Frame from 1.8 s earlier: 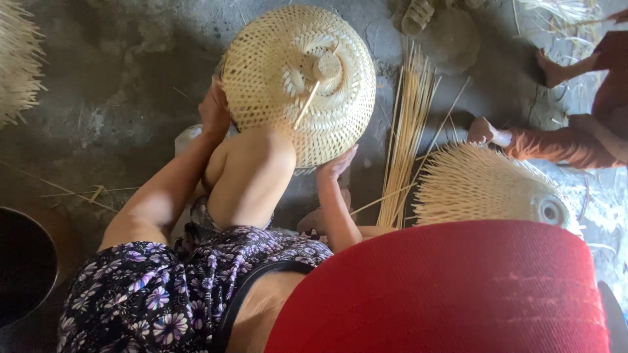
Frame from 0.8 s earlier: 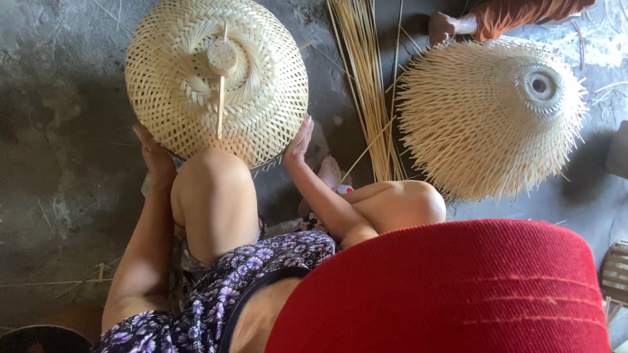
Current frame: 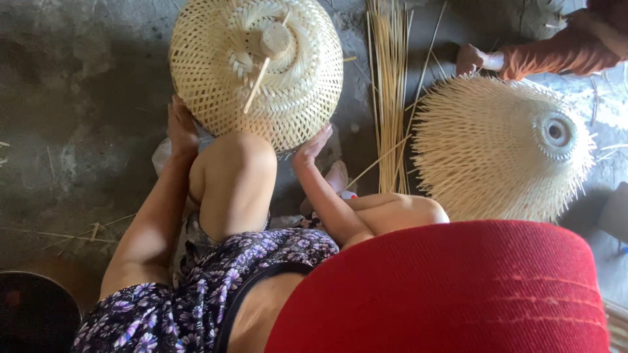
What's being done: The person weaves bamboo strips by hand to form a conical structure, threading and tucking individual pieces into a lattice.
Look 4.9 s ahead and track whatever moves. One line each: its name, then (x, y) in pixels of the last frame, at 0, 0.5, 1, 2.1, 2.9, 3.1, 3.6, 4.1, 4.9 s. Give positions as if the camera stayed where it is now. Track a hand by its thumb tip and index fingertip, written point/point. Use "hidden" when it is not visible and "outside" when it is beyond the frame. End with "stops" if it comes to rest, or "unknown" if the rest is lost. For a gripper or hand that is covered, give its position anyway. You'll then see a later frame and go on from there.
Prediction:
woven bamboo cone with wooden knob and peg: (256, 67) (243, 64) (291, 57) (246, 99) (267, 95) (265, 79) (260, 62) (263, 57) (271, 58)
left hand: (177, 106)/(178, 95) (169, 107)/(186, 96) (229, 91)/(225, 85) (166, 114)/(168, 96) (164, 96)/(169, 96) (161, 86)/(171, 83) (165, 77)/(176, 76) (174, 74)/(183, 74) (176, 69)/(181, 73)
right hand: (325, 127)/(320, 120) (322, 120)/(319, 113) (342, 124)/(338, 117) (295, 121)/(309, 97) (293, 102)/(306, 91) (312, 112)/(317, 104) (300, 110)/(318, 99) (292, 112)/(315, 105) (309, 111)/(319, 109)

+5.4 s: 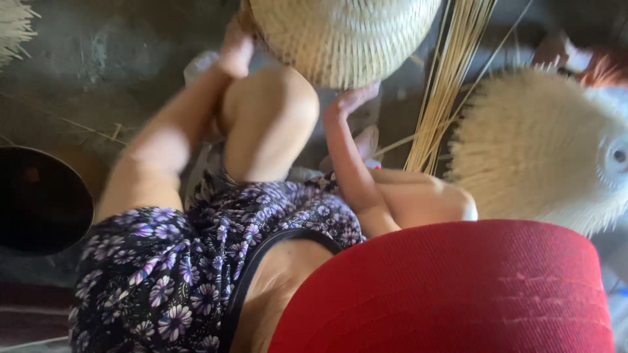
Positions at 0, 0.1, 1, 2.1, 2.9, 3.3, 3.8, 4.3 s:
woven bamboo cone with wooden knob and peg: (341, 31) (342, 40) (333, 6) (330, 1) outside outside outside outside
left hand: (243, 9)/(255, 21) (241, 14)/(252, 24) outside (239, 30)/(253, 26) (229, 2)/(248, 8) (223, 9)/(244, 1) outside outside
right hand: (371, 82)/(376, 78) (375, 79)/(378, 75) (368, 66)/(373, 56) (426, 10)/(417, 7) (407, 41)/(407, 21) (409, 30)/(425, 1) (416, 27)/(420, 9) (434, 14)/(430, 2)

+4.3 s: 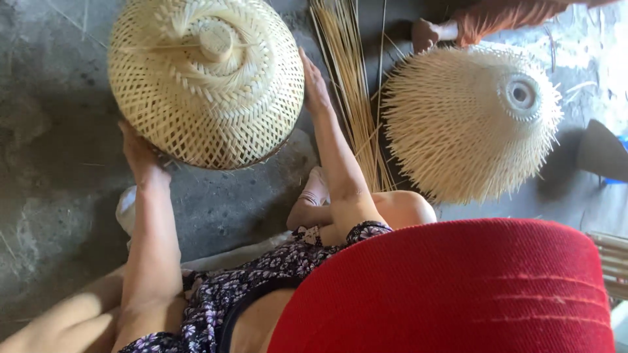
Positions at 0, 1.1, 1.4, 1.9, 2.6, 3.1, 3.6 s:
left hand: (120, 124)/(144, 104) (126, 131)/(146, 115) (129, 135)/(146, 117) (123, 120)/(135, 115) (75, 71)/(103, 62) (89, 90)/(115, 81) (15, 81)/(72, 50)
right hand: (302, 55)/(296, 48) (291, 59)/(290, 40) (296, 38)/(291, 30) (287, 47)/(283, 31) (283, 32)/(277, 28) (285, 42)/(280, 35) (322, 41)/(300, 27)

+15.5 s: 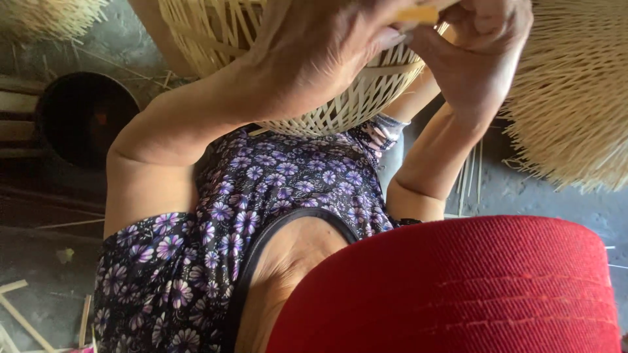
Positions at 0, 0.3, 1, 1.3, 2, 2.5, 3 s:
woven bamboo cone with wooden knob and peg: (314, 64) (314, 67) (316, 67) (321, 66) (315, 52) (324, 46) (316, 41)
right hand: (406, 29)/outside (431, 6)/(434, 11) (423, 2)/(442, 10) outside/(451, 7) outside (386, 73)/(399, 76) (388, 73)/(395, 76)

